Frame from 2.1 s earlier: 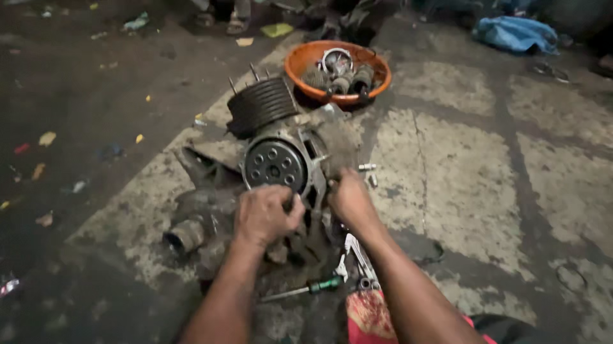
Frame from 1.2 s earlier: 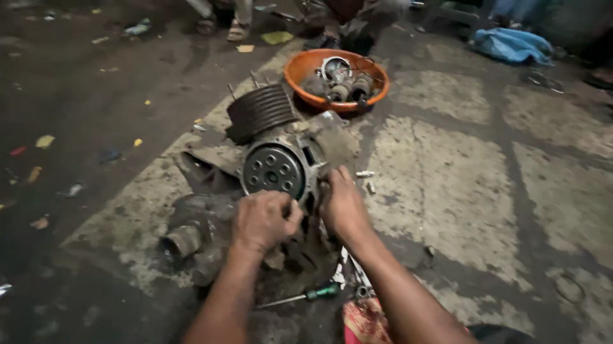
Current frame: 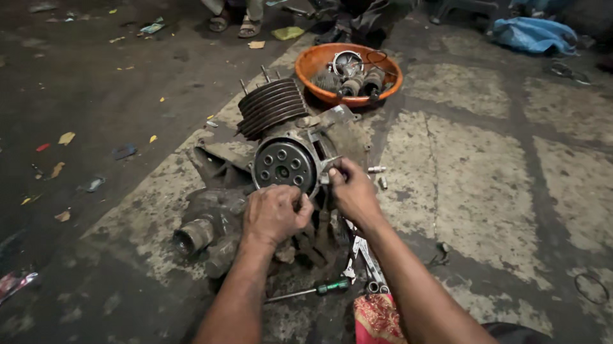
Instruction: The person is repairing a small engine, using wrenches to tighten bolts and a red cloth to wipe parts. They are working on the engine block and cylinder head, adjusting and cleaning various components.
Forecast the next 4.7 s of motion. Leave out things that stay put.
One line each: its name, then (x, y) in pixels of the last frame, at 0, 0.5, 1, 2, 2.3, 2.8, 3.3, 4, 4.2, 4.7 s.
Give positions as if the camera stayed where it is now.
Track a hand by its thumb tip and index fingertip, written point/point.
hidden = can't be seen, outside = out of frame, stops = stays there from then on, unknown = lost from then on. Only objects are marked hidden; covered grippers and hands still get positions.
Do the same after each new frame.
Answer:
flat metal scraper blade: (329, 176) (334, 176) (344, 195) (336, 207) (339, 203) (344, 204) (344, 202) hidden hidden hidden
right hand: (332, 171)/(332, 167) (337, 172)/(347, 168) (346, 194)/(353, 189) (336, 208)/(345, 197) (337, 208)/(347, 197) (341, 205)/(351, 197) (340, 200)/(354, 188) (335, 208)/(350, 189) (337, 201)/(355, 185) (334, 211)/(346, 195)

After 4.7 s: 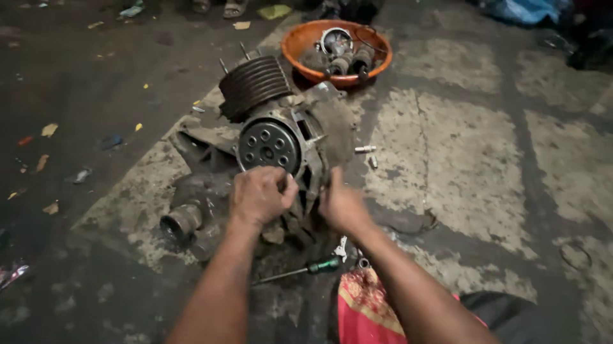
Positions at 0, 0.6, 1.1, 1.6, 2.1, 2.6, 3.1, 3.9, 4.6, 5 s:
red cloth with gold trim: (368, 310) (368, 310) (368, 310) (368, 310) (368, 310) (368, 310) (368, 310) (397, 329) (384, 303) (400, 272)
flat metal scraper blade: hidden (337, 246) (336, 245) hidden hidden hidden hidden hidden hidden (323, 289)
black engine wiring harness: (393, 227) (393, 227) (393, 227) (393, 227) (393, 227) (393, 227) (393, 227) (393, 227) (368, 196) (380, 187)
left hand: (292, 177)/(280, 185) (291, 181)/(280, 186) (292, 180)/(281, 186) (307, 198)/(296, 191) (305, 188)/(291, 182) (300, 187)/(286, 189) (303, 186)/(289, 188) (299, 181)/(286, 186) (300, 183)/(287, 186) (307, 184)/(291, 190)
right hand: (324, 192)/(335, 175) (346, 253)/(342, 246) (342, 243)/(339, 244) (329, 229)/(331, 225) (325, 222)/(333, 221) (341, 216)/(343, 215) (340, 230)/(345, 227) (363, 276)/(359, 275) (328, 213)/(340, 195) (347, 190)/(358, 195)

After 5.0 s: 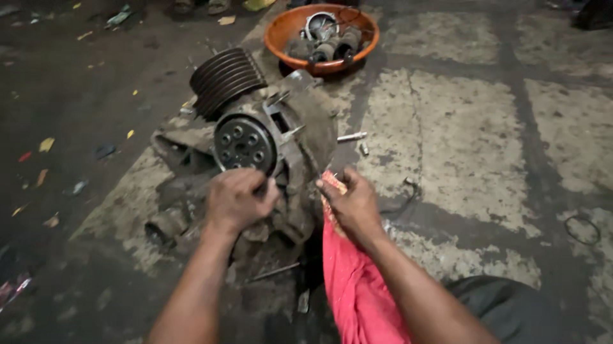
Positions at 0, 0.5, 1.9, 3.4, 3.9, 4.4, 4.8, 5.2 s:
red cloth with gold trim: (356, 277) (355, 261) (363, 261) (368, 265) (366, 265) (368, 269) (368, 260) (363, 264)
black engine wiring harness: (340, 180) (329, 176) (335, 193) (332, 195) (325, 192) (326, 194) (331, 199) (321, 195)
left hand: (274, 181)/(258, 189) (332, 197)/(324, 174) (335, 205)/(336, 193) (330, 198)/(334, 196) (325, 194)/(329, 195) (329, 199)/(336, 194) (330, 201)/(337, 201) (328, 202)/(335, 192)
right hand: (321, 183)/(335, 187) (335, 182)/(342, 186) (353, 175)/(347, 177) (349, 192)/(339, 183) (342, 193)/(334, 185) (340, 189)/(336, 183) (372, 165)/(361, 164) (324, 200)/(320, 190)

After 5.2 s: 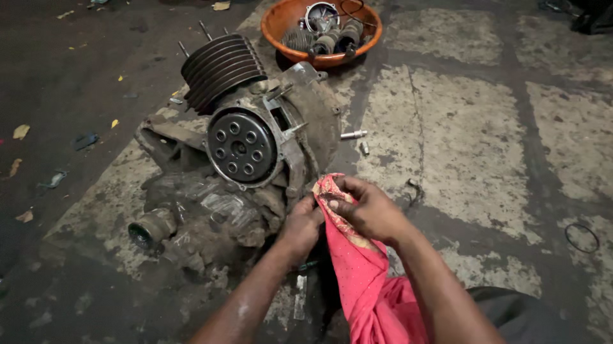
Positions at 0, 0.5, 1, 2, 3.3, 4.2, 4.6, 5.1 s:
red cloth with gold trim: (369, 277) (368, 272) (381, 285) (383, 272) (380, 273) (383, 293) (386, 288) (390, 279)
black engine wiring harness: (324, 199) (329, 199) (339, 202) (338, 200) (334, 207) (328, 211) (327, 205) (338, 214)
left hand: (330, 206)/(338, 195) (328, 202)/(336, 200) (332, 199)/(341, 202) (331, 199)/(340, 201) (332, 200)/(341, 204) (333, 212)/(341, 211) (331, 221)/(345, 205) (335, 224)/(347, 210)
right hand: (326, 204)/(323, 192) (362, 186)/(357, 178) (356, 208)/(353, 199) (400, 195)/(405, 191) (342, 194)/(340, 184) (321, 196)/(339, 195) (327, 198)/(333, 192) (336, 204)/(336, 199)

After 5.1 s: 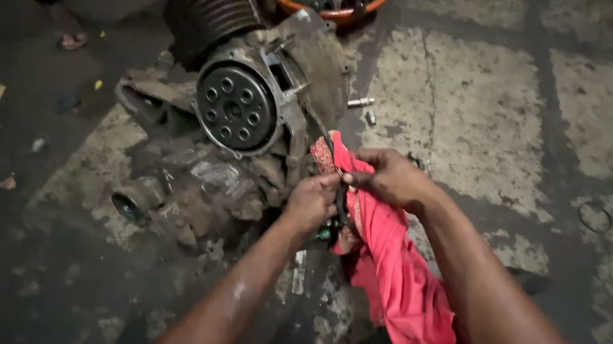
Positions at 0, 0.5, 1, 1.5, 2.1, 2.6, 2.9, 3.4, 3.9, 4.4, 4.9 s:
red cloth with gold trim: (393, 256) (401, 252) (402, 251) (486, 220) (477, 233) (452, 240) (419, 250) (462, 266) (394, 243) (460, 207) (441, 260)
black engine wiring harness: (341, 186) (350, 178) (346, 171) (336, 178) (345, 177) (335, 170) (334, 170) (338, 176) (341, 168) (343, 160) (337, 89)
left hand: (337, 198)/(351, 183) (341, 185)/(354, 183) (345, 181)/(353, 179) (343, 195)/(340, 180) (346, 210)/(360, 160) (337, 192)/(353, 170) (331, 182)/(348, 168) (344, 189)/(349, 151) (345, 186)/(330, 154) (356, 167)/(352, 166) (386, 14)/(392, 28)
right hand: (340, 176)/(340, 171) (399, 127)/(392, 147) (376, 161)/(379, 150) (527, 100)/(535, 109) (453, 146)/(434, 153) (385, 188)/(369, 166) (341, 185)/(331, 161) (434, 187)/(431, 191) (375, 179)/(359, 160) (486, 104)/(477, 104) (399, 208)/(388, 203)

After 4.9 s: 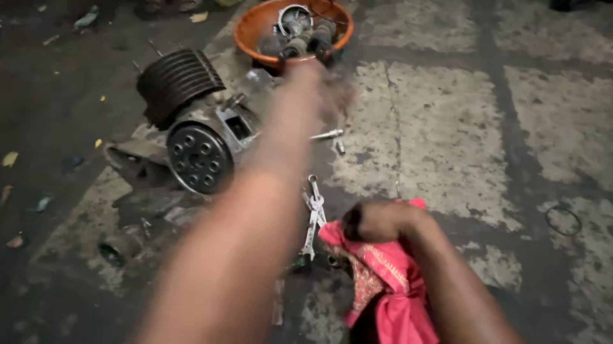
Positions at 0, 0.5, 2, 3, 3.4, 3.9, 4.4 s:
small engine block with finned cylinder: (203, 177) (215, 178) (219, 178) stops
red cloth with gold trim: (385, 282) (369, 266) (341, 254) stops
flat metal scraper blade: (278, 304) (278, 304) (262, 145) (270, 161) (281, 182) (259, 192) (266, 189)
black engine wiring harness: (273, 133) (252, 64) (238, 64) stops
left hand: (312, 61)/(323, 70) (254, 107)/(250, 76) (236, 98)/(233, 85) (233, 96)/(230, 86) (233, 93)/(230, 79) (235, 96)/(230, 86) (233, 97)/(231, 86)
right hand: (356, 232)/(350, 227) (358, 219)/(369, 196) (266, 145)/(272, 137) (269, 163)/(274, 157) (280, 174)/(284, 166) (263, 191)/(259, 181) (271, 189)/(269, 184)

